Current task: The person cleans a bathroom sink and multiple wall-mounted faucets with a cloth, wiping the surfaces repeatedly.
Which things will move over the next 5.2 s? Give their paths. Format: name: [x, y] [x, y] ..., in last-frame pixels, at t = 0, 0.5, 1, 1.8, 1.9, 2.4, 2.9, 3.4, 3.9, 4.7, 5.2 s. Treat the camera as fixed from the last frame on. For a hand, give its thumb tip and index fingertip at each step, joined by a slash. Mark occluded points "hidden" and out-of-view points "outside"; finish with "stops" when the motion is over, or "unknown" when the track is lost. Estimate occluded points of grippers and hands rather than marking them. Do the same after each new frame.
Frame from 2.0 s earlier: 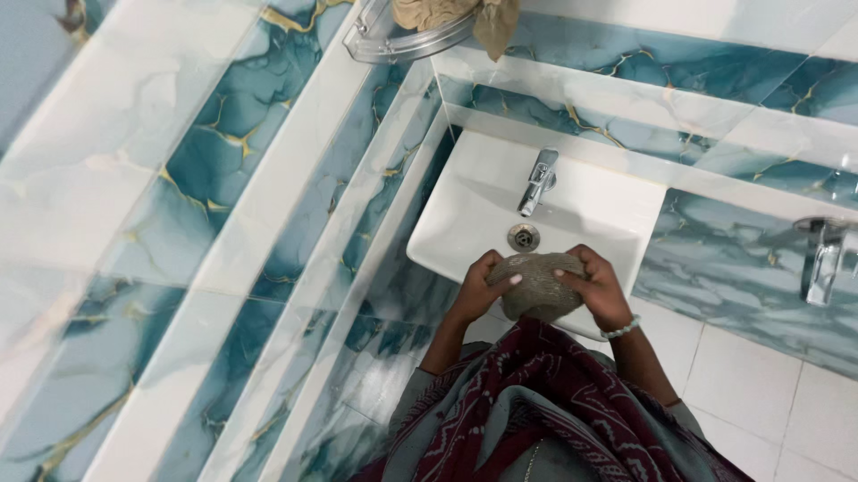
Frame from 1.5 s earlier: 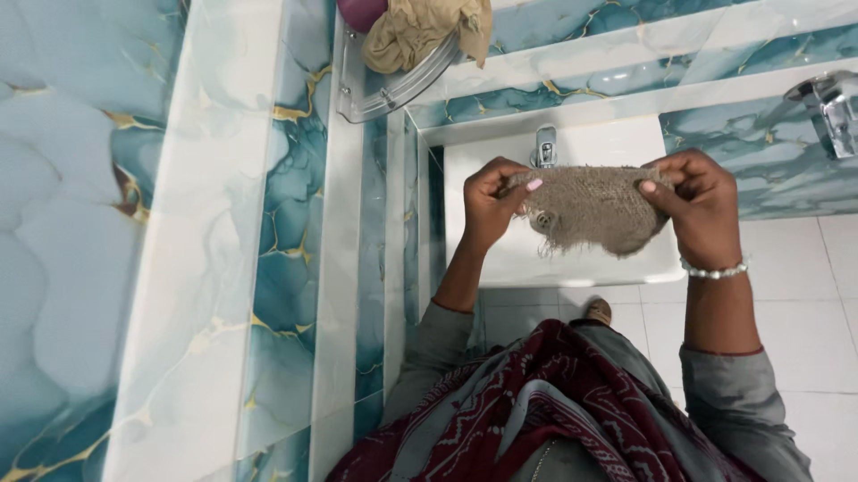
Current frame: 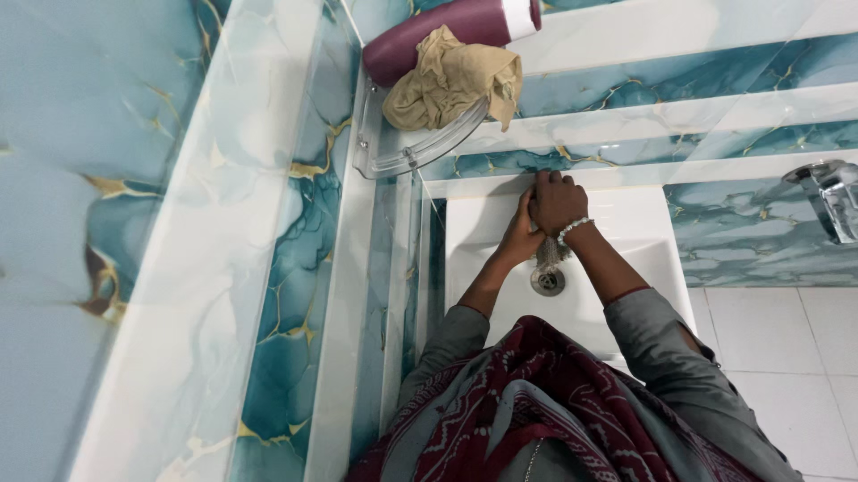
frayed grey-brown cleaning cloth: [542, 228] [553, 232] [551, 212] [531, 226] [530, 223] [536, 225] [541, 219] [535, 231] [527, 225] [524, 227] [541, 239]
left hand: [550, 230]/[535, 189] [550, 222]/[533, 195] [577, 255]/[562, 218] [592, 260]/[581, 238] [592, 252]/[578, 236] [580, 247]/[548, 204] [577, 270]/[561, 231] [586, 247]/[563, 208] [581, 260]/[565, 223] [575, 252]/[553, 211] [588, 280]/[555, 241]
right hand: [534, 205]/[548, 179] [534, 200]/[542, 186] [557, 212]/[566, 179] [540, 219]/[549, 194] [537, 215]/[548, 196] [552, 200]/[558, 187] [566, 234]/[572, 203] [551, 206]/[559, 199] [550, 207]/[549, 197] [546, 190]/[546, 190] [540, 262]/[552, 233]

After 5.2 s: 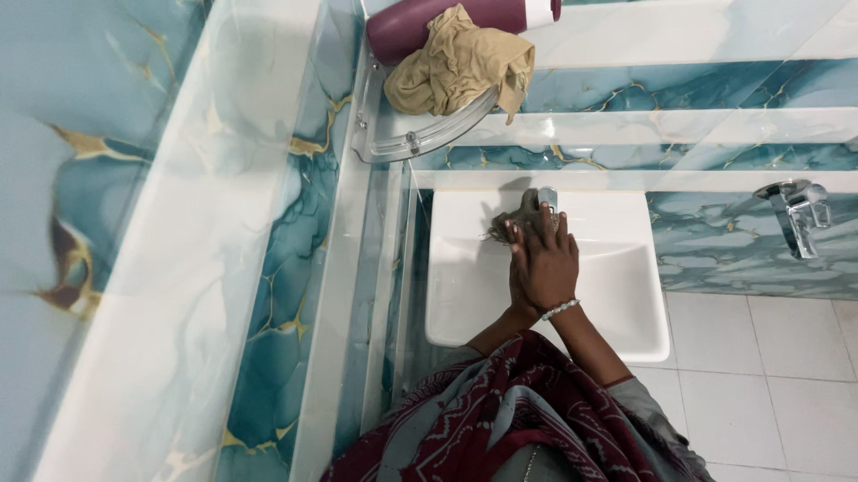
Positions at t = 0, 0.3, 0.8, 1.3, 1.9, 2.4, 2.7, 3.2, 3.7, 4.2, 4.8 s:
frayed grey-brown cleaning cloth: [520, 222] [519, 224] [538, 227] [548, 257] [537, 187] [539, 205] [533, 192] [530, 202] [537, 204] [521, 212] [548, 189]
left hand: [564, 266]/[534, 225] [562, 272]/[542, 233] [547, 274]/[536, 254] [544, 266]/[553, 238] [532, 227]/[529, 194] [556, 244]/[546, 198] [552, 237]/[525, 195] [557, 252]/[537, 214] [544, 264]/[540, 256] [562, 255]/[543, 233] [561, 249]/[535, 215]
right hand: [518, 246]/[532, 217] [507, 245]/[534, 210] [520, 242]/[531, 219] [550, 260]/[557, 223] [549, 193]/[560, 161] [547, 201]/[538, 178] [543, 182]/[543, 169] [547, 197]/[538, 175] [523, 231]/[534, 208] [510, 206]/[525, 205] [558, 176]/[544, 172]

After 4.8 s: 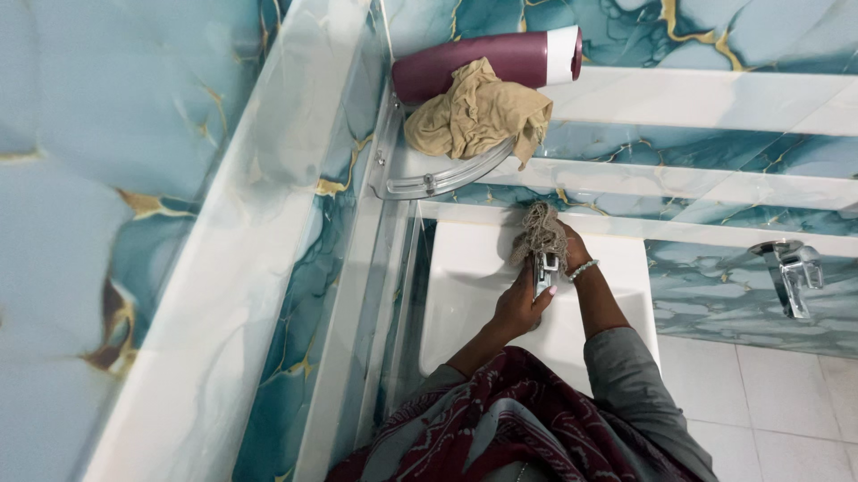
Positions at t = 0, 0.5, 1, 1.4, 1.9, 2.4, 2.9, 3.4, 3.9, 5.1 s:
frayed grey-brown cleaning cloth: [542, 232] [554, 247] [552, 265] [554, 259] [550, 258] [572, 255] [564, 283] [526, 283] [523, 280] [548, 276]
left hand: [554, 289]/[529, 255] [552, 291]/[532, 256] [543, 289]/[529, 258] [541, 298]/[534, 264] [545, 291]/[542, 270] [547, 289]/[534, 258] [544, 291]/[532, 258] [553, 308]/[549, 282] [552, 312]/[550, 286] [540, 294]/[537, 281]
right hand: [552, 220]/[539, 215] [550, 256]/[552, 238] [553, 283]/[548, 282] [549, 270]/[562, 251] [549, 262]/[561, 237] [560, 266]/[557, 254] [559, 286]/[543, 280] [507, 296]/[535, 261] [515, 292]/[522, 275] [555, 279]/[557, 264]

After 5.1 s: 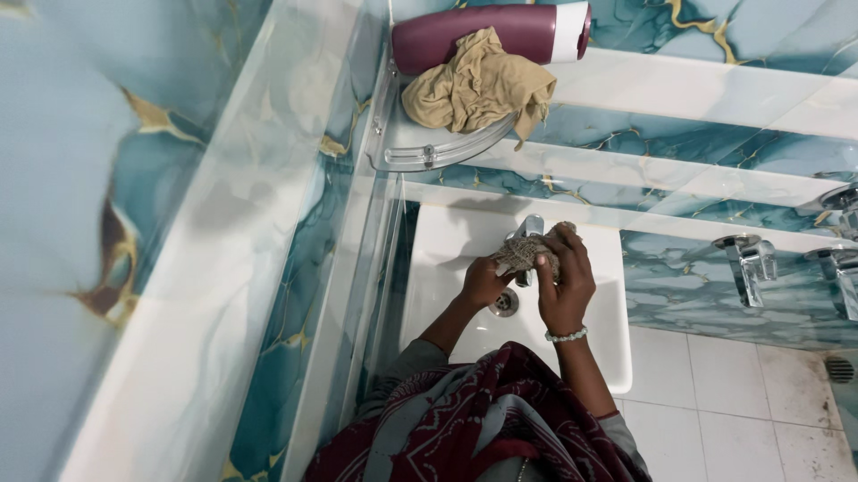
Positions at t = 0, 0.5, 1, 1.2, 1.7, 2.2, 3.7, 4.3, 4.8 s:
frayed grey-brown cleaning cloth: [528, 253] [519, 240] [522, 230] [519, 230] [513, 232] [515, 214] [510, 219] [529, 218] [503, 232]
right hand: [537, 255]/[541, 240] [508, 244]/[516, 223] [508, 237]/[514, 218] [511, 232]/[515, 219] [514, 222]/[517, 212] [517, 198]/[526, 196] [507, 216]/[516, 209] [509, 238]/[508, 224] [500, 227]/[506, 217]

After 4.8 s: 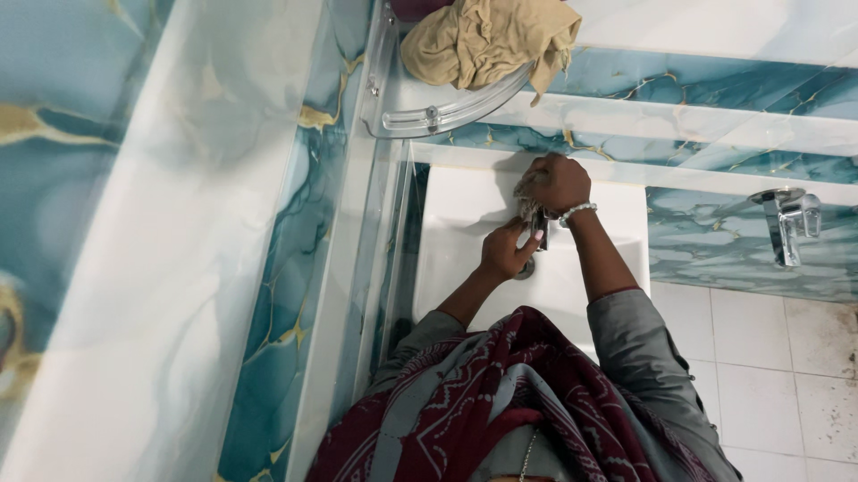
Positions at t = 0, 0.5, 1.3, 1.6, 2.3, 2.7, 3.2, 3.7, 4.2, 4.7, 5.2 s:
frayed grey-brown cleaning cloth: [530, 191] [545, 187] [530, 221] [542, 246] [499, 271] [497, 204] [500, 167] [476, 166] [465, 185] [463, 194] [523, 285]
left hand: [540, 234]/[532, 226] [526, 232]/[526, 214] [525, 222]/[526, 227] [537, 226]/[535, 231] [493, 248]/[493, 266] [497, 216]/[499, 199] [507, 142]/[520, 156] [482, 160]/[487, 155] [493, 198]/[486, 183] [492, 201]/[484, 207] [526, 269]/[532, 263]
right hand: [526, 187]/[532, 176] [550, 202]/[549, 190] [541, 198]/[536, 194] [550, 231]/[538, 227] [570, 281]/[573, 273] [543, 280]/[541, 273] [501, 286]/[502, 274] [485, 330]/[491, 310] [472, 352]/[493, 324] [488, 345]/[501, 318] [522, 299]/[530, 287]

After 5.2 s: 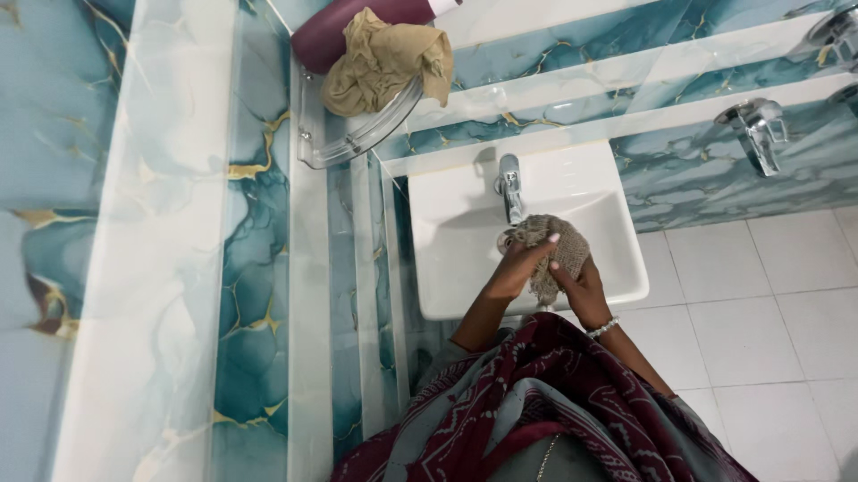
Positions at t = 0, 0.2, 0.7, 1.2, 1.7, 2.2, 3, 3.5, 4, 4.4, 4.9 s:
frayed grey-brown cleaning cloth: [552, 250] [558, 234] [597, 145] [537, 164] [556, 158] [547, 165] [537, 153] [547, 152] [556, 183] [567, 164] [566, 164]
left hand: [549, 234]/[555, 228] [557, 215]/[558, 208] [581, 229]/[575, 198] [583, 224]/[579, 203] [584, 211]/[582, 192] [586, 217]/[580, 204] [576, 214]/[571, 200] [570, 220]/[568, 214] [556, 223]/[548, 224] [558, 204]/[553, 169] [565, 190]/[564, 183]
right hand: [555, 264]/[560, 252] [570, 242]/[572, 230] [621, 126]/[618, 111] [530, 158]/[541, 143] [558, 185]/[565, 158] [537, 139]/[538, 142] [523, 176]/[527, 164] [564, 162]/[549, 159] [558, 206]/[555, 206] [549, 204]/[552, 189] [550, 202]/[553, 201]

